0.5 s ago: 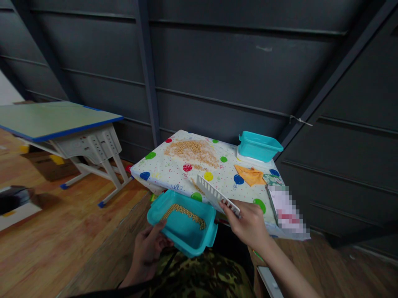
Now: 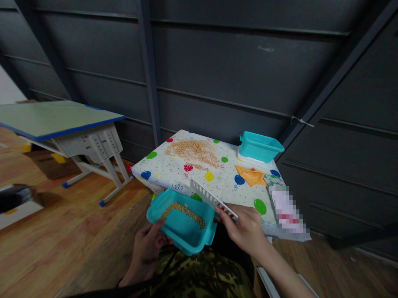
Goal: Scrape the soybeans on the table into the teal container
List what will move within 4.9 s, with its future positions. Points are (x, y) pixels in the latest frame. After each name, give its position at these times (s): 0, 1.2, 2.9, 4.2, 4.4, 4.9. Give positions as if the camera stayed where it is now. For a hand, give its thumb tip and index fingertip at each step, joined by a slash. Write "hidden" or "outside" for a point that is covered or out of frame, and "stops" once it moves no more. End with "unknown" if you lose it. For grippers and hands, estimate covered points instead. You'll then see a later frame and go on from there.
white slotted plastic scraper: (213, 200) (212, 182) (204, 171) (201, 172) (200, 173) (200, 176)
right hand: (220, 206)/(213, 211) (218, 193)/(211, 195) (209, 173)/(210, 177) (202, 174)/(211, 185) (202, 174)/(214, 187) (203, 178)/(214, 191)

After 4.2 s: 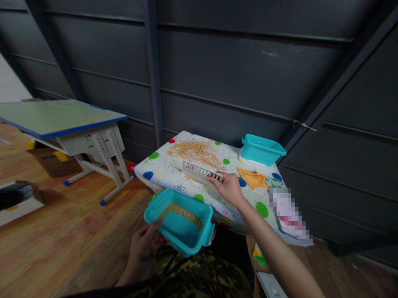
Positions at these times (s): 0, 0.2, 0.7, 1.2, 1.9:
white slotted plastic scraper: (203, 174) (202, 175) (202, 177) (203, 182) (215, 189)
right hand: (204, 175)/(213, 187) (203, 176)/(216, 189) (205, 179)/(216, 193) (206, 184)/(211, 195) (219, 193)/(217, 199)

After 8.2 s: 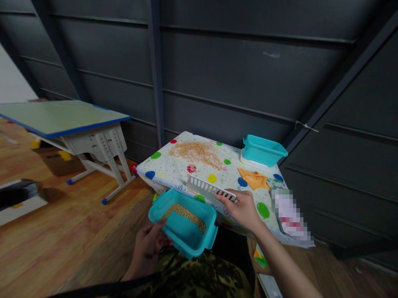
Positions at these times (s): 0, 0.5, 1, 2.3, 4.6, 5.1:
white slotted plastic scraper: (211, 190) (214, 177) (211, 172) (202, 157) (205, 141) (200, 146)
right hand: (215, 192)/(218, 204) (217, 181)/(226, 196) (213, 170)/(225, 175) (203, 157)/(210, 156) (206, 142)/(210, 146) (206, 150)/(204, 150)

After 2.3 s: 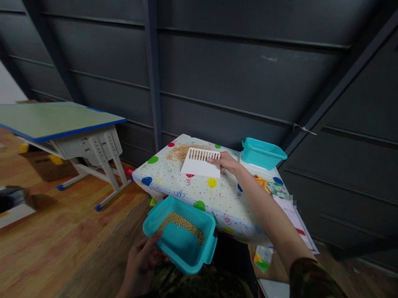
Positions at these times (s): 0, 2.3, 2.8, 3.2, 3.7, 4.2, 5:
teal plastic container: (180, 235) hidden hidden hidden (177, 231) (174, 229) (173, 234)
white slotted plastic scraper: (201, 161) (204, 144) (199, 149) (198, 153) (198, 158) (191, 162) (186, 162)
pile of soybeans: (185, 153) (185, 153) (194, 154) (194, 157) (199, 158) stops
right hand: (202, 161)/(209, 159) (205, 145)/(209, 149) (205, 153)/(203, 154) (206, 156)/(202, 156) (205, 162)/(201, 163) (200, 164)/(196, 166) (194, 166)/(191, 168)

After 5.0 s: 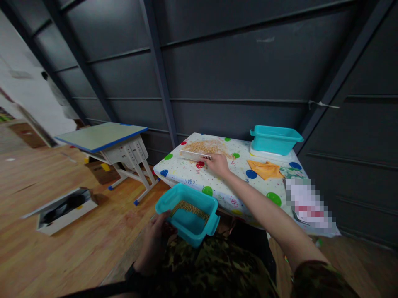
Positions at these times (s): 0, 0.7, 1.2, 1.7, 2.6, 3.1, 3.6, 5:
white slotted plastic scraper: (196, 156) (197, 158) (207, 153) (211, 158) (207, 161) (206, 162) (206, 163) (217, 173)
pile of soybeans: (205, 150) (205, 149) (197, 147) stops
left hand: (172, 207)/(166, 223) (173, 208)/(168, 223) (175, 207)/(168, 224) (174, 208)/(169, 222) (176, 208)/(169, 223) (173, 207)/(168, 223) (174, 206)/(166, 222) (173, 205)/(167, 211)
right hand: (203, 158)/(200, 160) (201, 159)/(205, 166) (210, 151)/(215, 155) (213, 157)/(220, 161) (210, 160)/(218, 165) (209, 160)/(217, 165) (208, 161)/(216, 166) (217, 169)/(232, 181)

